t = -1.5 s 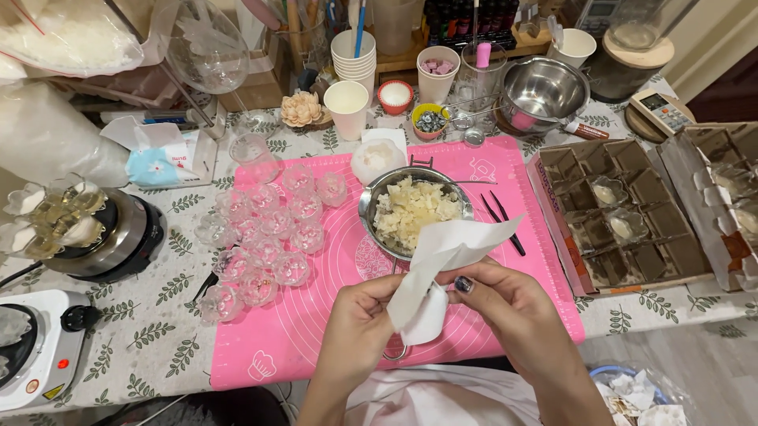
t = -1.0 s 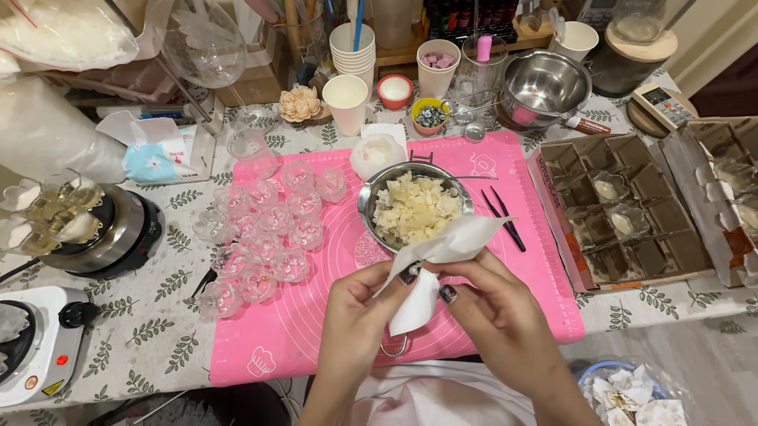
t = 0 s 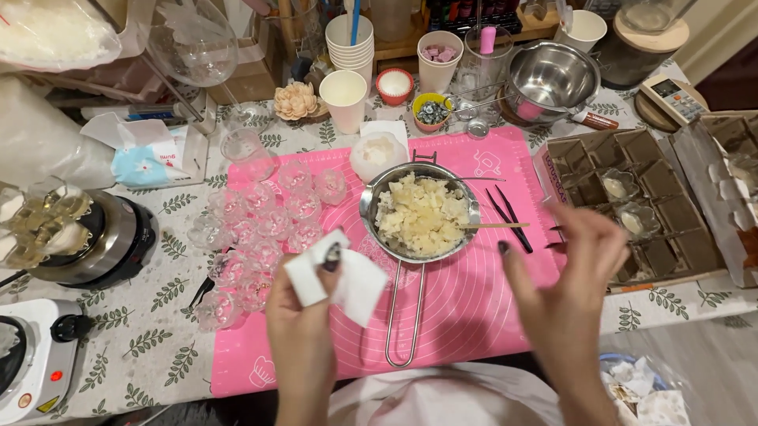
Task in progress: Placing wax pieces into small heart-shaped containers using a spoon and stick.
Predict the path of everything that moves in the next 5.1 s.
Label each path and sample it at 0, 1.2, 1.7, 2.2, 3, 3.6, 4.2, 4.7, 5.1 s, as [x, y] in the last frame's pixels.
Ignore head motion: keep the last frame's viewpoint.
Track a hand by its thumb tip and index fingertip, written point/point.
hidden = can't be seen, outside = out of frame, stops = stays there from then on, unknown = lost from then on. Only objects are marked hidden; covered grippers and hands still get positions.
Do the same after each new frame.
white paper tissue: [339, 279] [402, 261] [330, 262] [347, 278] [612, 310] [551, 278] [555, 278] [598, 283] [662, 312]
thin wooden stick: [493, 225] [431, 253] [457, 251] [444, 256] [429, 249] [429, 249] hidden hidden hidden
left hand: [335, 271]/[330, 254] [405, 239]/[413, 248] [328, 249]/[330, 237] [322, 279]/[334, 269] [592, 318]/[602, 262] [533, 283]/[553, 292] [534, 275]/[551, 282] [610, 287]/[598, 230] [705, 341]/[723, 298]
right hand: [497, 253]/[523, 209] [469, 282]/[462, 264] [471, 259]/[466, 243] [440, 265]/[438, 244] [590, 318]/[600, 296] [561, 298]/[569, 279] [554, 302]/[569, 274] [592, 308]/[590, 283] [648, 336]/[633, 298]

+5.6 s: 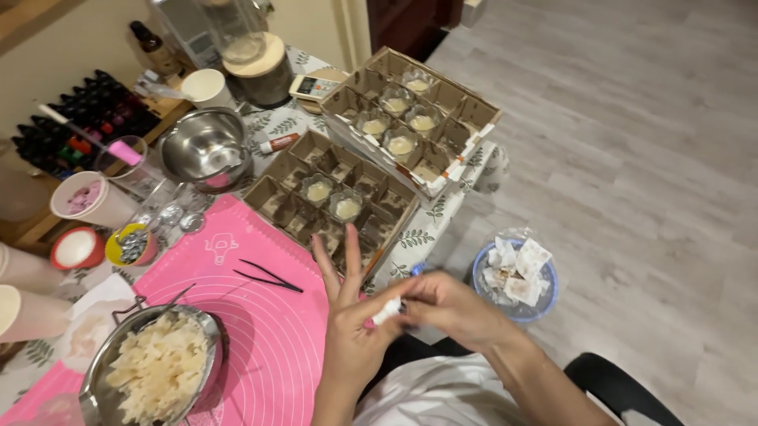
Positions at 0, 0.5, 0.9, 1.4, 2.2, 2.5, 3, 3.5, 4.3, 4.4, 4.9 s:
white paper tissue: [386, 311] [491, 269] [484, 276] hidden hidden hidden hidden hidden hidden hidden hidden
small metal spoon: [175, 299] [175, 299] [175, 299] [175, 299] [175, 299] [175, 299] [175, 299] [175, 299] [104, 354] [92, 350] outside
small flower-shaped glass cup: [346, 206] [346, 206] [346, 206] [346, 206] [337, 209] [318, 205] outside outside outside outside outside
left hand: [418, 322]/[415, 283] [368, 298]/[349, 231] [369, 287]/[317, 240] [326, 293]/[285, 257] [277, 305]/[223, 275] [268, 325]/[211, 291] outside outside outside outside outside
right hand: [400, 305]/[382, 302] [490, 262]/[497, 265] [483, 282]/[489, 285] [406, 242]/[416, 217] [344, 225]/[345, 197] [319, 223]/[318, 182] outside [185, 341]/[133, 326] [125, 346]/[107, 347] [112, 334]/[102, 335] outside

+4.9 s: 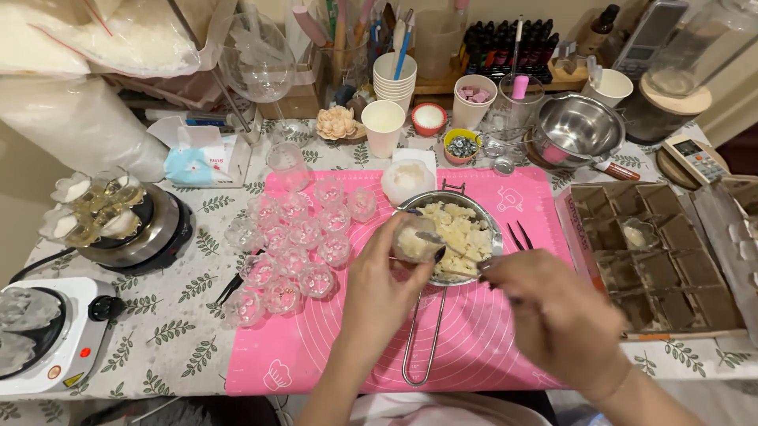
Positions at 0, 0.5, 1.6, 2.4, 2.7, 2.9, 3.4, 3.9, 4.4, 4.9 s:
small metal spoon: [452, 250] [448, 242] [460, 212] [479, 197] [464, 224] [470, 232] [439, 234] [447, 218] [455, 215] [433, 223]
small flower-shaped glass cup: [416, 239] [427, 244] [433, 238] [416, 226] [384, 223] [391, 225] [418, 230] [412, 232] [404, 226] [402, 219]
left hand: [430, 266]/[409, 220] [434, 266]/[419, 215] [437, 271]/[441, 221] [418, 257]/[420, 207] [393, 249]/[382, 203] [401, 250]/[389, 206] [415, 254]/[413, 206] [426, 250]/[414, 212] [422, 241]/[399, 204] [422, 242]/[397, 198]
right hand: [524, 270]/[510, 268] [485, 249]/[476, 242] [490, 177]/[473, 196] [512, 172]/[501, 183] [505, 235]/[495, 228] [501, 240]/[498, 237] [452, 240]/[451, 234] [469, 195]/[453, 214] [486, 190]/[463, 208] [470, 220]/[457, 217]

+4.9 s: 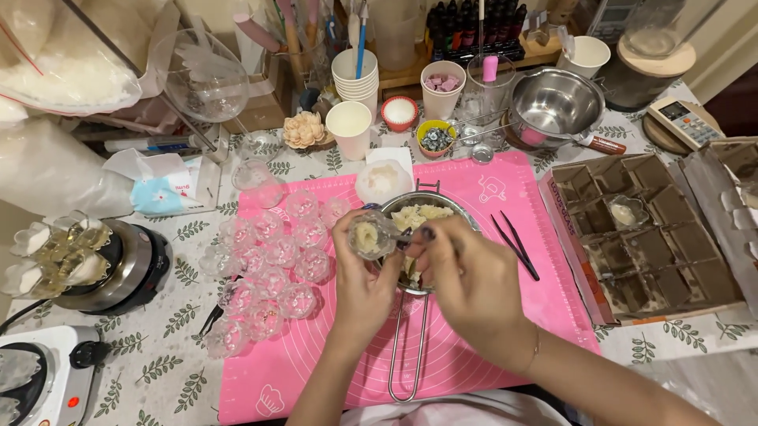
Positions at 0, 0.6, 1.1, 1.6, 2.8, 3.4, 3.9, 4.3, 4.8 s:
small metal spoon: [400, 239] [435, 224] [447, 224] [445, 239] [463, 260] [471, 257] stops
small flower-shaped glass cup: [371, 235] [386, 231] [387, 227] [330, 245] [362, 261] [367, 258] [368, 250] [374, 250] [377, 249]
left hand: [398, 254]/[365, 212] [410, 250]/[369, 201] [407, 247]/[378, 206] [357, 261]/[318, 226] [384, 279]/[352, 238] [391, 280]/[360, 239] [389, 269]/[355, 229] [396, 268]/[365, 231] [400, 268]/[368, 228]
right hand: [433, 236]/[423, 231] [487, 205]/[463, 219] [485, 210]/[459, 222] [486, 265]/[477, 257] [489, 302]/[484, 283] [494, 299]/[494, 281] [496, 300]/[494, 284] [493, 306]/[490, 288] [504, 294]/[501, 278]

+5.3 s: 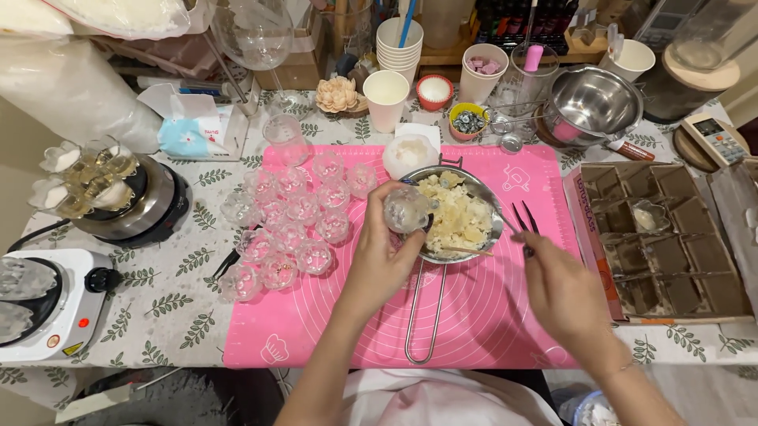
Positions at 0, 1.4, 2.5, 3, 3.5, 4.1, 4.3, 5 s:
small metal spoon: [503, 219] [443, 223] [500, 240] [480, 261] [495, 251] [519, 224] [528, 224] [510, 229]
small flower-shaped glass cup: [406, 209] [407, 206] [385, 215] [385, 221] [387, 219] [393, 229] [357, 283] [307, 294]
left hand: [420, 233]/[400, 183] [413, 232]/[414, 184] [403, 233]/[377, 191] [404, 239]/[377, 197] [412, 241]/[385, 195] [421, 258]/[391, 206] [377, 307]/[347, 262] [329, 308]/[289, 277]
right hand: [532, 260]/[524, 240] [471, 243]/[464, 229] [522, 289]/[518, 272] [498, 304]/[501, 284] [506, 299]/[507, 278] [539, 277]/[518, 266] [541, 280]/[522, 269] [528, 276]/[511, 263]

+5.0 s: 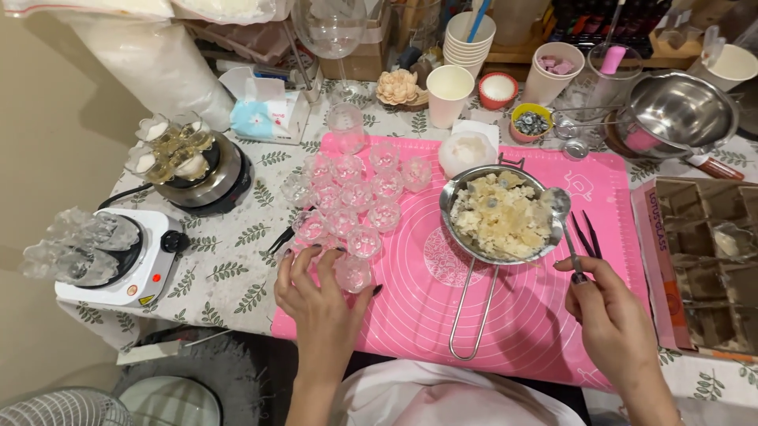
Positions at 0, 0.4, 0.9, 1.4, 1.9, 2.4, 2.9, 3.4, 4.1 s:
small metal spoon: [566, 233] [652, 235] outside outside outside outside [596, 195] [523, 191] [523, 188]
small flower-shaped glass cup: [352, 273] [370, 272] [398, 270] [398, 270] [398, 270] [398, 270] hidden hidden hidden
small flower-shaped glass cup: [732, 241] [732, 241] [732, 241] [735, 233] [728, 240] outside [478, 156] [480, 181] [479, 194]
left hand: [371, 290]/[338, 254] [428, 241]/[432, 225] [704, 239]/[734, 212] [715, 240]/[752, 205] [710, 239]/[739, 217] outside [494, 182]/[500, 133] [494, 204]/[482, 155] [495, 219]/[498, 185]
right hand: [582, 285]/[563, 269] [666, 295]/[639, 278] outside outside outside outside [649, 248]/[626, 233] [549, 236]/[558, 211] [567, 192]/[541, 176]

